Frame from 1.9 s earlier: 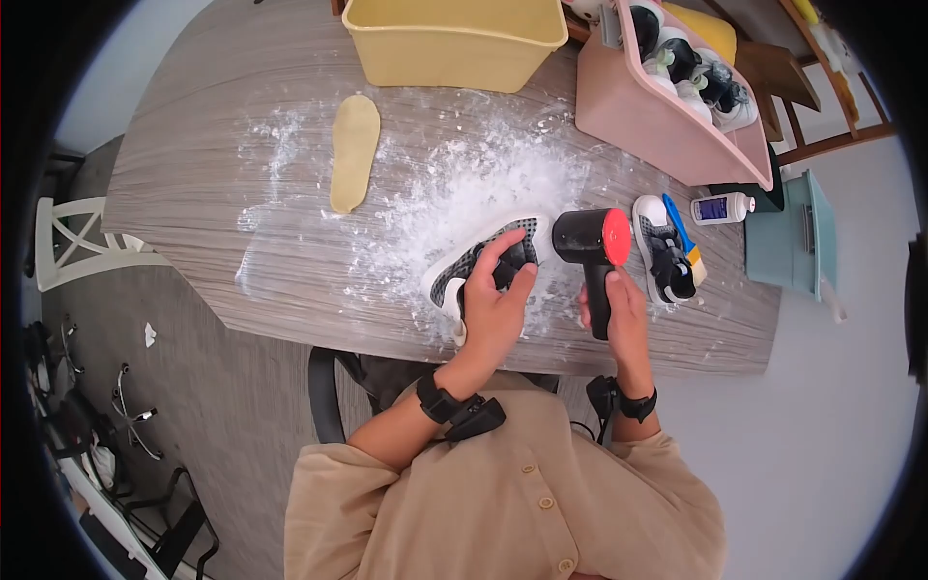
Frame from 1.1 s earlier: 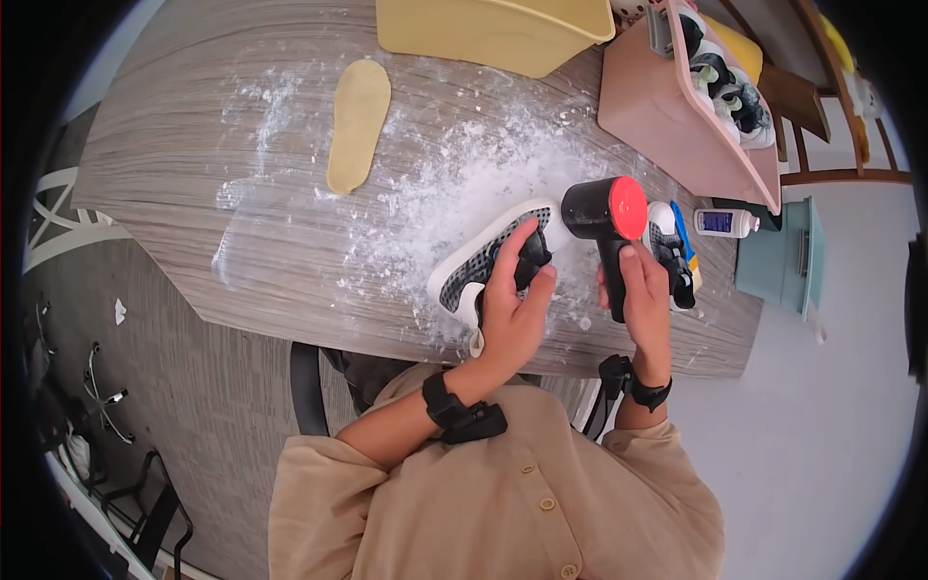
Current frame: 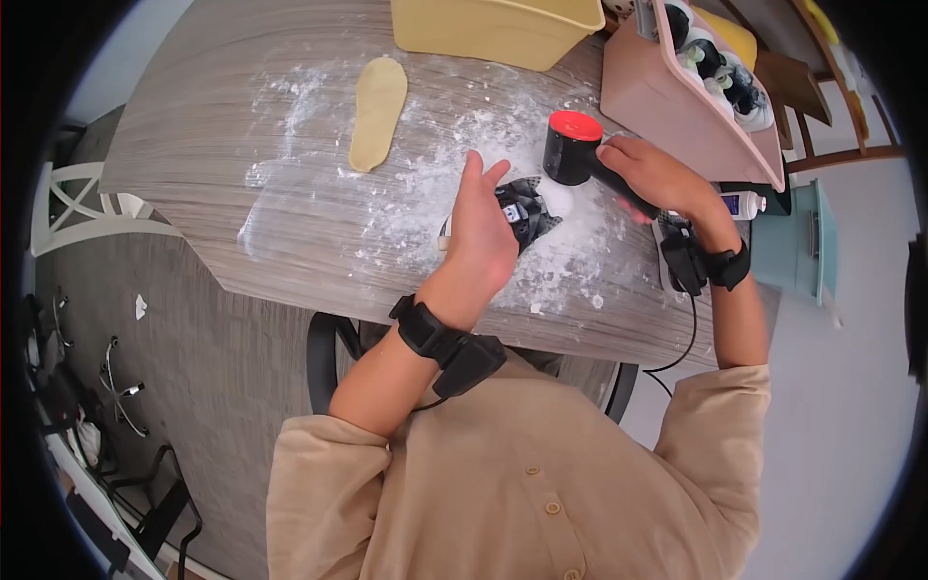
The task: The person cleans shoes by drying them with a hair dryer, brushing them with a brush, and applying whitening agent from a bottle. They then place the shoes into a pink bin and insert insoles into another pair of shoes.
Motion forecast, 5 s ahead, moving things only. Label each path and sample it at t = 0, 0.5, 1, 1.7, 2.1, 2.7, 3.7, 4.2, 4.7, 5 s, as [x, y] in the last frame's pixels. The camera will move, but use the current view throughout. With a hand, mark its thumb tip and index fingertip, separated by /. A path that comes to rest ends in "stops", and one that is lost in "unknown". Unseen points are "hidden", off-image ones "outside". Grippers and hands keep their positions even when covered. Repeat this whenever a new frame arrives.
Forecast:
black and red hair dryer: [579, 154] [591, 194] [612, 220] [611, 228] [610, 229] [608, 232] [598, 233] stops
black and white checkered sneaker: [508, 217] [505, 240] [503, 245] stops
left hand: [471, 154]/[510, 165] [514, 153]/[533, 192] [528, 178]/[539, 203] [529, 181]/[540, 200] [531, 187]/[542, 200] [529, 184]/[539, 202] [523, 175]/[539, 196] [522, 177]/[532, 193] stops
right hand: [601, 148]/[604, 166] [618, 217]/[615, 198] [632, 255]/[636, 212] [634, 264]/[645, 232] [633, 266]/[642, 234] [632, 270]/[642, 233] [623, 270]/[632, 233] [619, 268]/[629, 232] stops

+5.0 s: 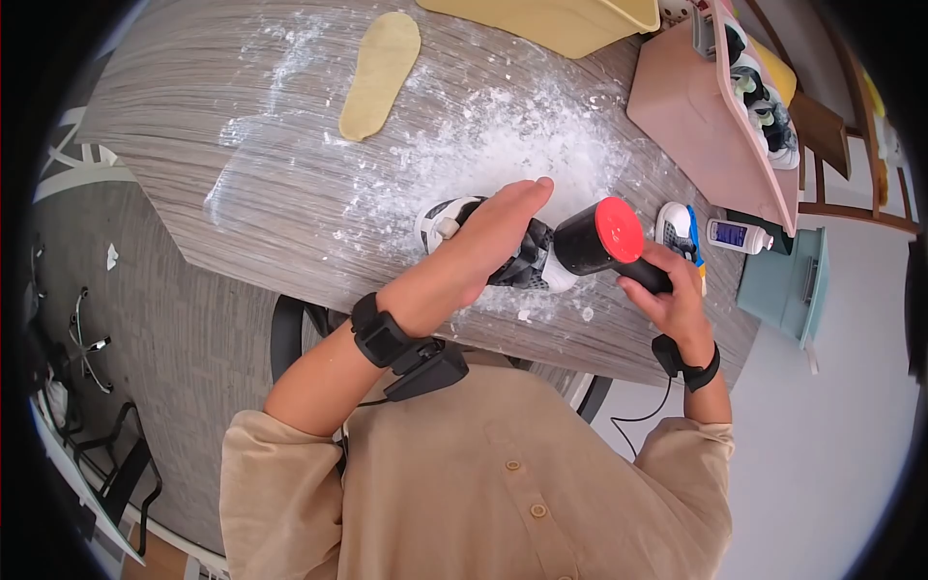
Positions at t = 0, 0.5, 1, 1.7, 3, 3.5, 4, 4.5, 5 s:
black and red hair dryer: [605, 242] [608, 238] [614, 237] [608, 248] [601, 250] [616, 258] [621, 253] stops

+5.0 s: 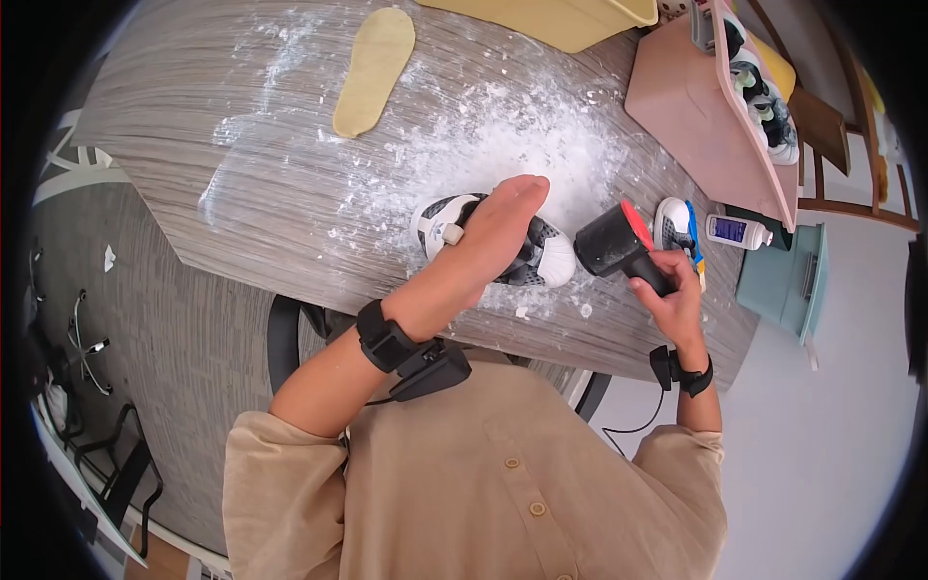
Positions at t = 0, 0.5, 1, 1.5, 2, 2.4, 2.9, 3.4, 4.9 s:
black and red hair dryer: [618, 244] [619, 248] [618, 253] [619, 261] [618, 269] [613, 267] [616, 271] [610, 269] [606, 190]
black and white checkered sneaker: [494, 241] [495, 239] [493, 240] [495, 239] [498, 240] [498, 240] [497, 240] hidden [482, 211]
right hand: [632, 281]/[647, 259] [631, 288]/[649, 263] [629, 296]/[653, 269] [626, 304]/[651, 279] [623, 310]/[650, 287] [619, 307]/[647, 282] [624, 309]/[650, 284] [620, 304]/[643, 282] [609, 237]/[640, 214]

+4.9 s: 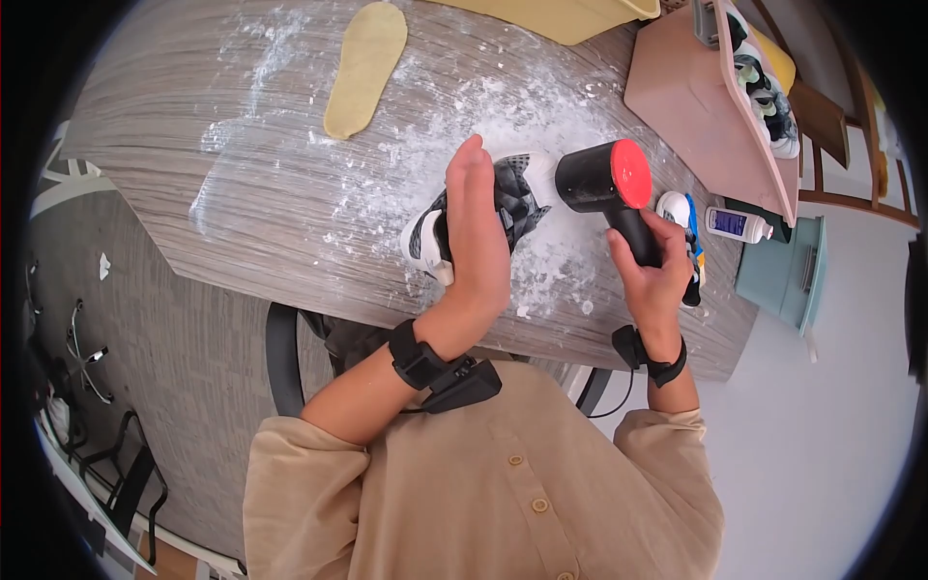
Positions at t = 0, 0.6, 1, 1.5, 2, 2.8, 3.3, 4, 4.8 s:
black and red hair dryer: [608, 187] [603, 187] [603, 192] [592, 203] [603, 202] [594, 209] [614, 195] [621, 196] [606, 218]
right hand: [611, 235]/[642, 212] [606, 233]/[639, 212] [606, 238]/[639, 220] [598, 249]/[629, 230] [607, 250]/[640, 226] [600, 254]/[629, 233] [618, 243]/[649, 222] [627, 238]/[649, 220] [608, 263]/[640, 243]

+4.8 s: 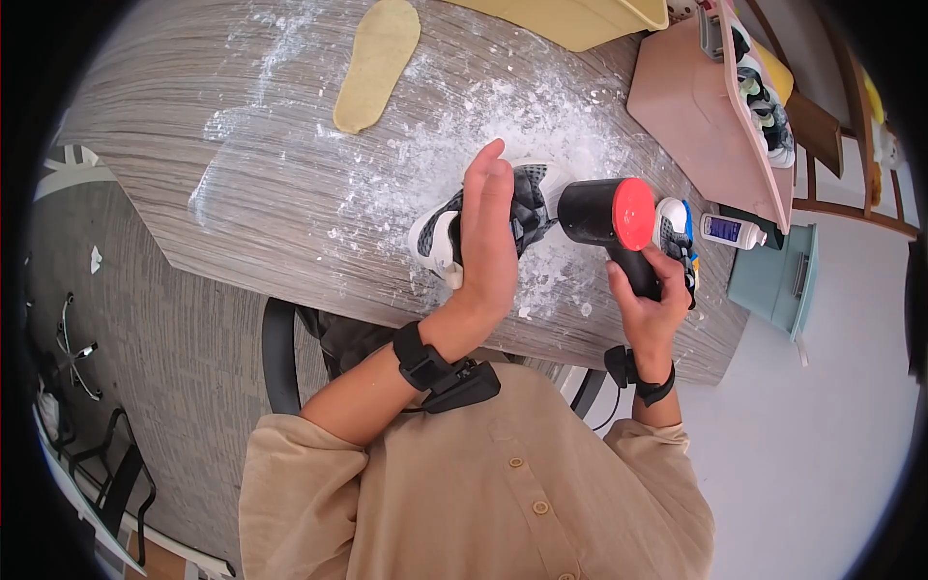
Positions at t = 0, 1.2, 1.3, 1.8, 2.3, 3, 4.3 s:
left hand: [484, 164]/[504, 141] [495, 177]/[515, 150] [498, 178]/[513, 150] [500, 170]/[512, 149] [484, 164]/[506, 143] stops
right hand: [610, 266]/[642, 247] [605, 274]/[638, 252] [605, 274]/[637, 253] [617, 264]/[648, 244] [627, 255]/[652, 240] [624, 263]/[650, 247] [604, 280]/[636, 257]

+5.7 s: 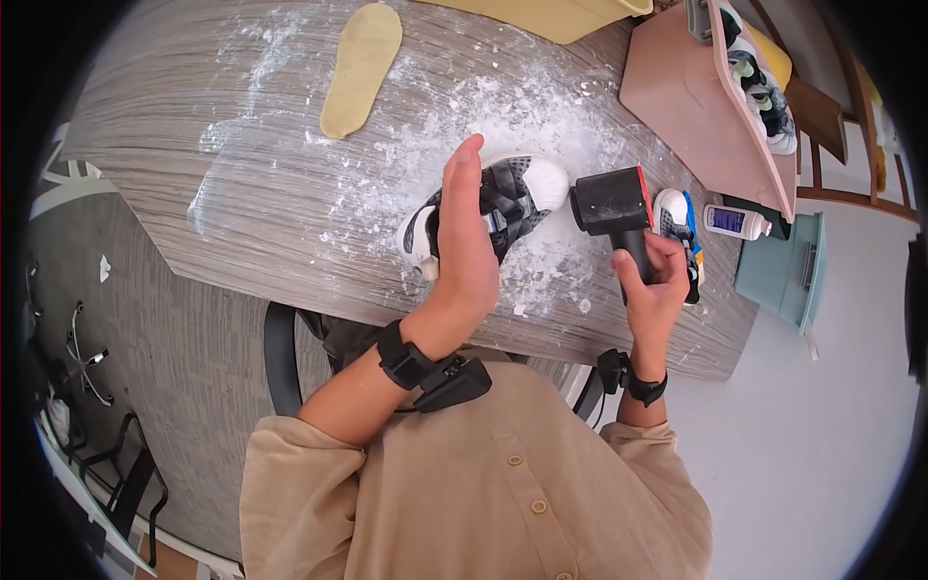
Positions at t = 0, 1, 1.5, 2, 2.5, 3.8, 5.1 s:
black and red hair dryer: [615, 212] [599, 223] [591, 227] [599, 225] [613, 219] [590, 226] [609, 222]
right hand: [618, 252]/[641, 237] [598, 271]/[629, 252] [592, 277]/[624, 256] [599, 274]/[631, 252] [614, 261]/[639, 247] [589, 275]/[620, 255] [609, 266]/[636, 249]

